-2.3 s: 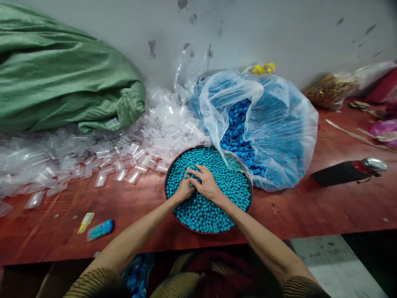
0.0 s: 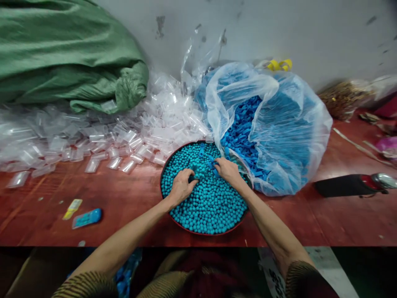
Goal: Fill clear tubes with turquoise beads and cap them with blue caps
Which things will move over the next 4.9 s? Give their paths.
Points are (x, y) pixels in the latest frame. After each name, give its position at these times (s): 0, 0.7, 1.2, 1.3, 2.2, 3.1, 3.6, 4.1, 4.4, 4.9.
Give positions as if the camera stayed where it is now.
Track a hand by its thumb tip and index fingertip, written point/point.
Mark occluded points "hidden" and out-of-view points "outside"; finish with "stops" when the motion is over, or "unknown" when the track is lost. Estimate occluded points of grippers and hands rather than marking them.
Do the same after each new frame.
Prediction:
clear tube of turquoise beads: (193, 176) (194, 176) (191, 177) (190, 178) (192, 182) (194, 184) (195, 185) (193, 189) (193, 191) (193, 193)
blue cap: hidden hidden hidden hidden (220, 169) (202, 180) (204, 184) (199, 186) (199, 189) (199, 191)
left hand: (196, 179)/(195, 176) (197, 179)/(196, 176) (194, 179)/(193, 176) (193, 180)/(192, 178) (195, 184)/(193, 182) (197, 185)/(197, 181) (198, 187)/(197, 180) (200, 192)/(199, 176) stops
right hand: (217, 164)/(215, 162) (230, 141)/(232, 141) (225, 157)/(220, 149) (228, 156)/(222, 150) (218, 172)/(217, 165) (205, 180)/(204, 178) (211, 182)/(209, 182) (204, 185)/(203, 187) (204, 190)/(203, 190) (208, 194)/(205, 188)

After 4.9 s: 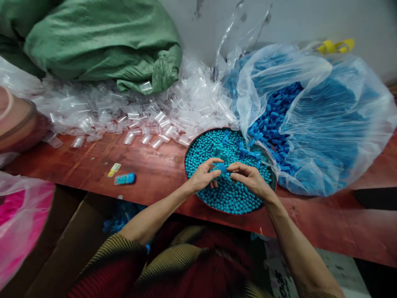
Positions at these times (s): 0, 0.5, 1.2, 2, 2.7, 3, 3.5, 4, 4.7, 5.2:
clear tube of turquoise beads: (216, 170) (217, 169) (217, 178) (151, 165) stops
blue cap: (222, 169) (220, 166) (217, 169) (159, 162) stops
clear tube of turquoise beads: hidden hidden hidden hidden (215, 154) (215, 158) (215, 163) (215, 165) (219, 165) (220, 165)
blue cap: hidden hidden hidden hidden hidden (233, 149) (224, 164) (225, 167) (231, 166) (229, 162)
left hand: (223, 171)/(223, 162) (221, 174)/(220, 160) (221, 173)/(222, 167) (193, 159)/(196, 154) (217, 157)/(214, 156) (217, 160)/(214, 159) (217, 165)/(216, 161) (216, 166)/(215, 162) (218, 165)/(216, 162) (221, 167)/(219, 162)
right hand: (230, 174)/(227, 169) (215, 180)/(217, 159) (206, 182)/(219, 160) (227, 158)/(228, 150) (227, 141)/(222, 139) (234, 151)/(232, 151) (225, 161)/(232, 172) (226, 163)/(230, 168) (234, 161)/(235, 166) (232, 162)/(231, 165)

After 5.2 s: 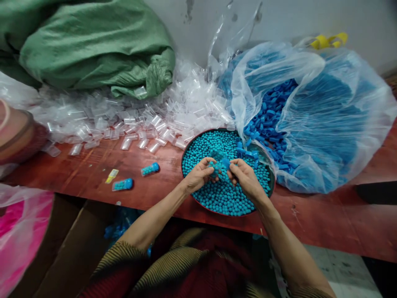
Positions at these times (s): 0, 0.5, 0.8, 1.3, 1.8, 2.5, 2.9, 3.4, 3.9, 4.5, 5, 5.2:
clear tube of turquoise beads: (216, 167) (217, 169) (217, 169) (218, 171) (217, 172) (216, 176) (216, 175) (218, 182) (159, 167) (163, 154) stops
blue cap: (225, 164) (224, 166) (224, 166) (223, 167) (223, 170) (221, 175) (218, 169) (219, 173) (164, 164) (157, 152) stops
clear tube of turquoise beads: hidden hidden hidden hidden hidden hidden hidden hidden (216, 156) (222, 161) (222, 168) (212, 170)
left hand: (216, 170)/(215, 164) (221, 172)/(219, 165) (222, 173)/(220, 167) (223, 174)/(221, 167) (225, 176)/(223, 162) (222, 179)/(222, 170) (221, 176)/(221, 162) (221, 175)/(221, 171) (166, 164)/(165, 156) (222, 164)/(223, 159) (222, 169)/(220, 167) (218, 167)/(216, 165)
right hand: (228, 164)/(228, 167) (229, 166)/(228, 168) (229, 166)/(226, 167) (229, 166)/(226, 167) (229, 169)/(224, 172) (229, 175)/(227, 162) (210, 189)/(217, 163) (207, 187)/(218, 165) (222, 161)/(225, 149) (223, 165)/(224, 160) (227, 167)/(229, 170) (243, 153)/(241, 149)

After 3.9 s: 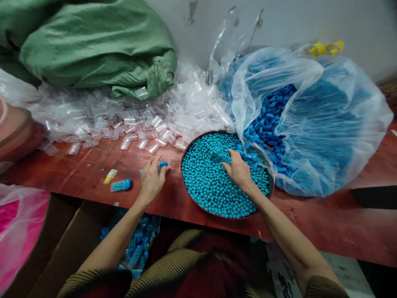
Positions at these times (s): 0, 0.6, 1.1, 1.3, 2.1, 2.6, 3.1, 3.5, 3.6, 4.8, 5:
clear tube of turquoise beads: (159, 168) (164, 155) stops
blue cap: (164, 166) (157, 153) stops
clear tube of turquoise beads: (216, 158) (222, 163) (222, 171) (212, 172) (213, 172) (213, 171) (214, 175) (214, 179) (214, 179) (197, 172) (159, 168)
blue cap: hidden hidden hidden (241, 152) (230, 166) (218, 167) (217, 172) (218, 176) (218, 176) (201, 169) (165, 164)
left hand: (166, 165)/(165, 157) (222, 166)/(223, 161) (222, 171)/(219, 169) (218, 169)/(216, 167) (219, 172)/(217, 166) (219, 174)/(219, 162) (220, 174)/(221, 167) (221, 177)/(219, 170) (220, 177)/(219, 170) (198, 172)/(201, 165) (166, 166)/(166, 156)
right hand: (222, 164)/(225, 152) (223, 167)/(224, 163) (227, 170)/(228, 172) (242, 156)/(241, 152) (229, 167)/(228, 162) (224, 170)/(217, 166) (224, 177)/(216, 171) (226, 176)/(222, 165) (225, 173)/(222, 162) (208, 185)/(211, 163) (219, 164)/(217, 152)

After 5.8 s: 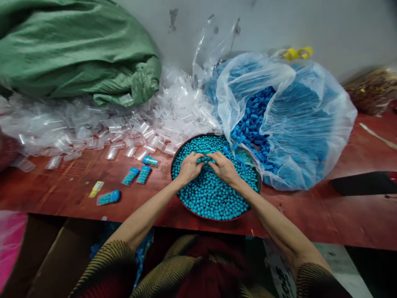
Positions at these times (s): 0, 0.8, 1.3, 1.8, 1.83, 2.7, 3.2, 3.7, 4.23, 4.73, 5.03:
clear tube of turquoise beads: (203, 160) (202, 168) (203, 172) (203, 173) (203, 173) (201, 177) (201, 178) (204, 179) (207, 187) (159, 176) (153, 173)
blue cap: hidden (216, 160) (209, 167) (208, 168) (208, 168) (207, 174) (206, 172) (206, 172) (207, 179) (165, 173) (160, 170)
left hand: (203, 162)/(204, 158) (207, 166)/(205, 165) (209, 171)/(207, 168) (210, 173)/(209, 164) (210, 173)/(209, 164) (206, 174)/(205, 168) (207, 175)/(206, 169) (208, 176)/(205, 163) (211, 182)/(209, 176) (165, 175)/(166, 167) (159, 170)/(159, 161)
right hand: (212, 160)/(207, 155) (217, 163)/(213, 159) (214, 168)/(207, 163) (217, 172)/(210, 167) (217, 173)/(210, 168) (214, 175)/(213, 164) (212, 167)/(214, 157) (200, 189)/(207, 164) (200, 193)/(206, 173) (201, 174)/(199, 158) (202, 157)/(197, 151)

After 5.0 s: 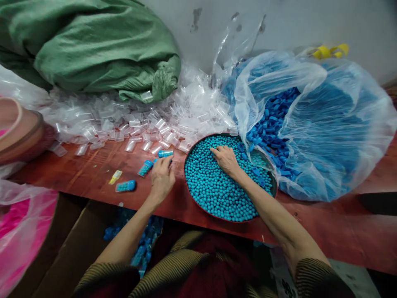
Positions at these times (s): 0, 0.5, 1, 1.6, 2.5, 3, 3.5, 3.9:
blue cap: (175, 165) (169, 160) stops
clear tube of turquoise beads: (215, 152) (221, 166) (216, 174) (218, 173) (220, 176) (218, 178) stops
blue cap: hidden hidden (252, 166) (224, 172) (227, 174) (223, 176) (222, 175) (224, 178)
left hand: (174, 165)/(175, 156) (222, 171)/(225, 164) (223, 175)/(222, 169) (225, 177)/(225, 168) (227, 181)/(226, 173) (222, 182)/(225, 169) (223, 178)/(223, 170) (225, 182)/(223, 173)
right hand: (215, 156)/(211, 150) (221, 164)/(223, 169) (249, 169)/(248, 162) (227, 173)/(229, 172) (226, 179)/(223, 169) (226, 180)/(221, 172) (226, 184)/(221, 171) (230, 174)/(228, 169)

